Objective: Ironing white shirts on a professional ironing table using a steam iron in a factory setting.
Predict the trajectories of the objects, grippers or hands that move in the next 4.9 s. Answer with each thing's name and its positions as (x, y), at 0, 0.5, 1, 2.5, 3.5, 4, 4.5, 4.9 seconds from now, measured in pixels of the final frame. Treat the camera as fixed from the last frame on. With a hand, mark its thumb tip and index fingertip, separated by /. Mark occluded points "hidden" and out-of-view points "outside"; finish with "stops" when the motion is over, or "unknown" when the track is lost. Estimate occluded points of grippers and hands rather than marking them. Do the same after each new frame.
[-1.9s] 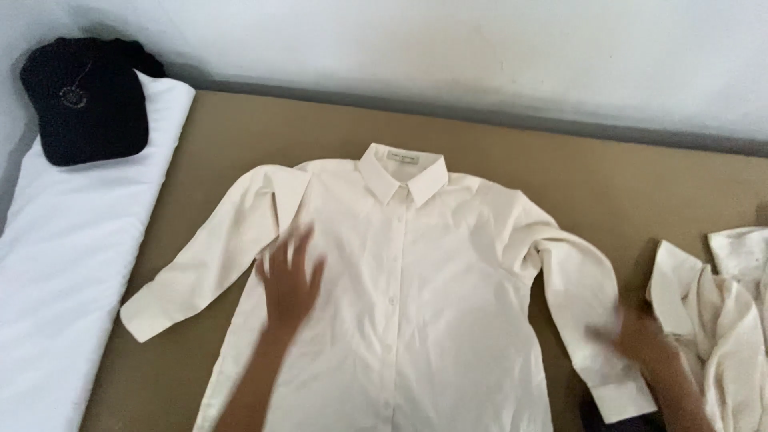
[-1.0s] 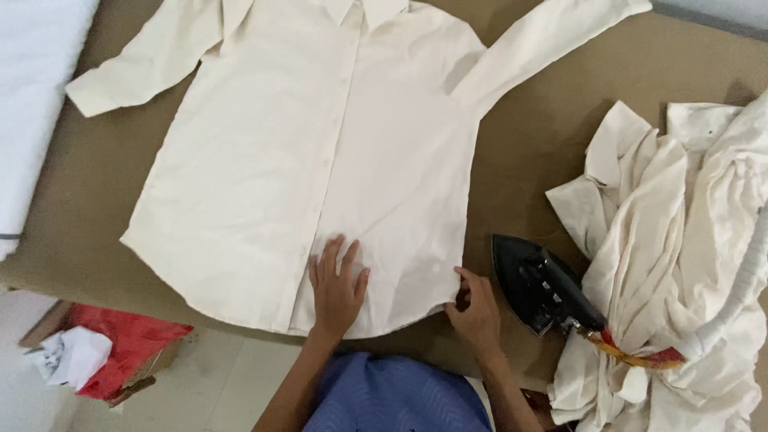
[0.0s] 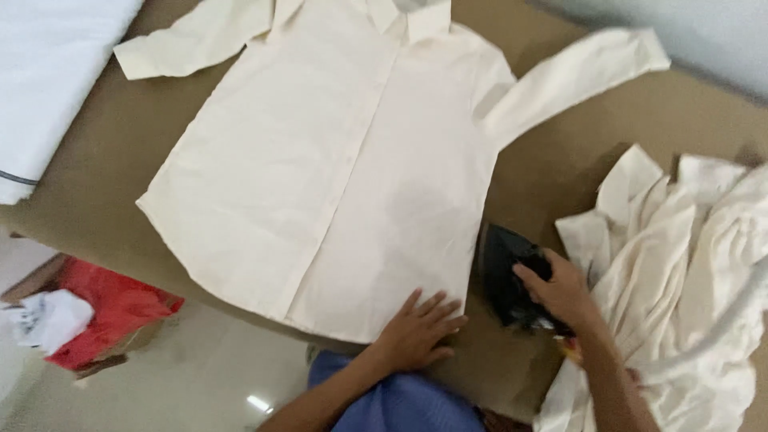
black steam iron: (518, 278) (466, 199) (395, 309) (362, 184) (238, 258) (205, 239) (207, 192) (237, 117)
cream button-up shirt: (348, 174) (348, 174) (348, 174) (348, 174) (352, 157) (357, 145) (352, 155) (354, 148)
left hand: (452, 348)/(464, 314) (454, 342)/(464, 308) (297, 306)/(291, 283) (268, 310)/(277, 304) (146, 187)/(136, 185) (169, 105)/(175, 100) outside (153, 183)/(163, 198)
right hand: (517, 261)/(530, 269) (453, 169)/(468, 181) (348, 353)/(366, 324) (323, 131)/(344, 156) (146, 240)/(190, 234) (109, 228)/(147, 215) (148, 138)/(186, 138) (170, 64)/(195, 77)

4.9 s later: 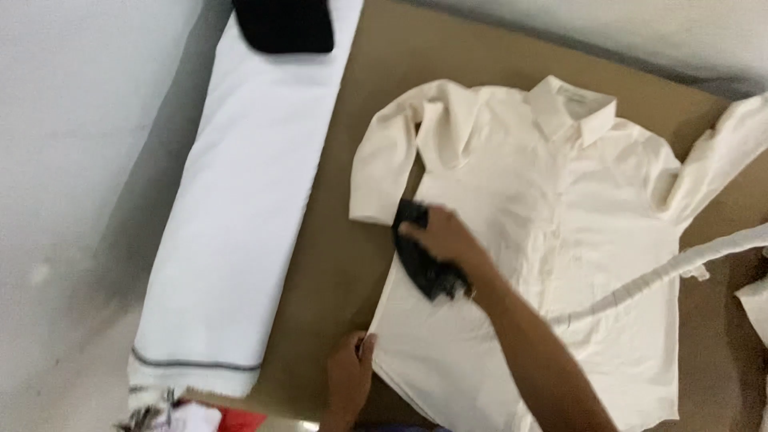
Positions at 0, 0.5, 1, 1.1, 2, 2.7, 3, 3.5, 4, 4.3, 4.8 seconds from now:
black steam iron: (426, 252) (464, 256) (462, 362) (479, 332) (563, 393) (742, 303) stops
cream button-up shirt: (546, 264) (539, 280) (539, 280) (539, 280) (539, 280) (539, 280) (545, 293) outside outside outside outside
left hand: (373, 343)/(372, 350) (332, 376)/(330, 373) (471, 370)/(463, 353) (500, 381)/(494, 365) outside/(551, 413) (489, 389)/(485, 393) (397, 340)/(361, 329) (417, 392)/(413, 374) (509, 419)/(514, 413) outside outside
right hand: (402, 236)/(415, 238) (443, 247)/(465, 251) (470, 371)/(473, 354) (496, 340)/(499, 328) (596, 420)/(603, 406) (695, 354)/(724, 343) (664, 414)/(662, 414) (611, 426)/(627, 411) outside outside outside

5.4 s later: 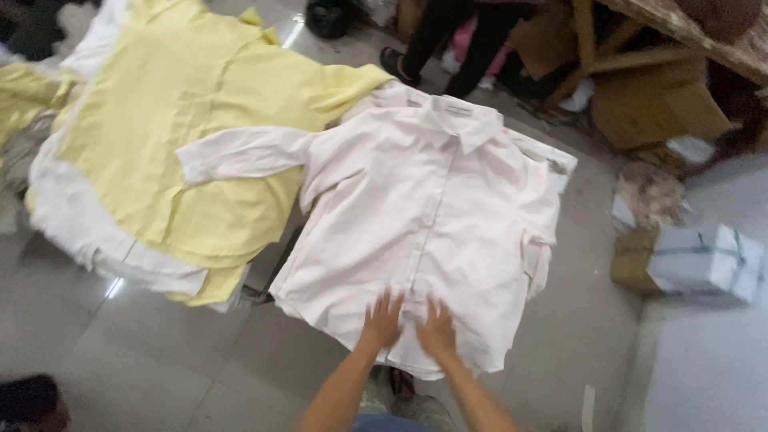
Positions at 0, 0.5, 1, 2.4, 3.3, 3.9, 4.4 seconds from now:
cream button-up shirt: (420, 240) (402, 274) hidden hidden hidden hidden hidden
left hand: (402, 324)/(402, 292) outside outside outside outside outside outside
right hand: (415, 323)/(430, 296) outside/(303, 430) outside outside outside outside outside

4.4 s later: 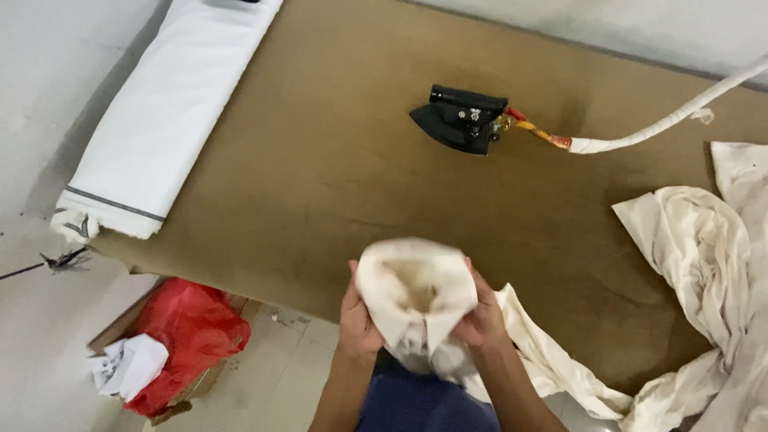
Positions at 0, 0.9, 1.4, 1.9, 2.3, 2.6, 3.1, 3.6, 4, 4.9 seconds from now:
cream button-up shirt: (444, 336) (460, 318) (460, 328) (254, 396) (268, 328) (301, 271) (325, 242) (320, 235) (328, 232) (341, 215)
left hand: (375, 291)/(390, 280) (417, 304)/(407, 298) (391, 324)/(396, 304) (134, 424)/(131, 420) (152, 240)/(143, 242) (271, 174)/(250, 185) (277, 153)/(251, 170) (277, 150)/(272, 164) (304, 160)/(281, 165) (430, 215)/(418, 181)
right hand: (464, 275)/(429, 272) (431, 299)/(447, 287) (395, 348)/(411, 348) (395, 421)/(394, 398) (525, 362)/(505, 334) (580, 259)/(582, 248) (602, 259)/(595, 274) (581, 265)/(585, 242) (587, 243)/(575, 255) (599, 245)/(618, 251)

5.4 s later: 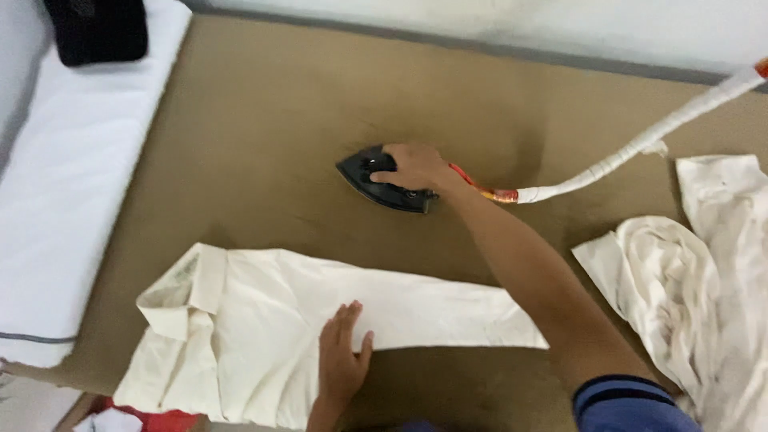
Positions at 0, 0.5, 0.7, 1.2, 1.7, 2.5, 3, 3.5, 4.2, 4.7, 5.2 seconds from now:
black steam iron: (388, 178) (545, 333) (497, 347) (445, 326) (298, 311) (409, 333) (461, 320) (432, 214) (470, 173) stops
cream button-up shirt: (264, 342) (264, 342) (264, 342) (265, 343) (234, 347) (267, 336) (269, 339) (252, 334) (347, 347) outside (497, 364)
left hand: (370, 336)/(360, 307) (327, 363)/(346, 342) (317, 367)/(337, 340) (233, 263)/(207, 254) (192, 268)/(197, 258) (300, 257)/(297, 244) (297, 244)/(295, 246) (156, 341)/(124, 348) outside/(298, 416) outside (158, 342)/(162, 330)
right hand: (374, 178)/(393, 168) (532, 336)/(554, 335) (478, 372)/(495, 348) (403, 321)/(435, 324) (238, 304)/(276, 288) (382, 323)/(412, 320) (438, 328)/(457, 315) (400, 214)/(435, 198) (398, 371)/(402, 357) unknown

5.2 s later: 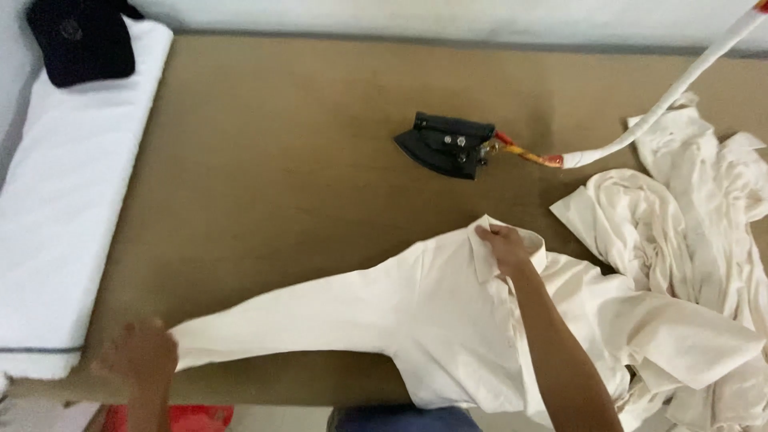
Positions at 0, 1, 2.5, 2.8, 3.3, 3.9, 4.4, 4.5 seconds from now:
black steam iron: (445, 146) (432, 134) (416, 177) (416, 177) (415, 182) (305, 344) (102, 362) (98, 362)
cream button-up shirt: (492, 330) (474, 312) (456, 342) (431, 327) (371, 328) (338, 328) (281, 315) (281, 315)
left hand: (161, 340)/(164, 330) (425, 242)/(421, 244) (147, 329)/(147, 333) (155, 331)/(158, 345) (152, 342)/(152, 334) (134, 361)/(135, 332) (51, 380)/(43, 374) (34, 388)/(28, 387)
right hand: (479, 229)/(477, 238) (420, 116)/(431, 109) (416, 262)/(427, 231) (382, 277)/(394, 244) (396, 138)/(423, 126) (282, 352)/(296, 332) (62, 391)/(83, 356) (59, 389)/(79, 352)

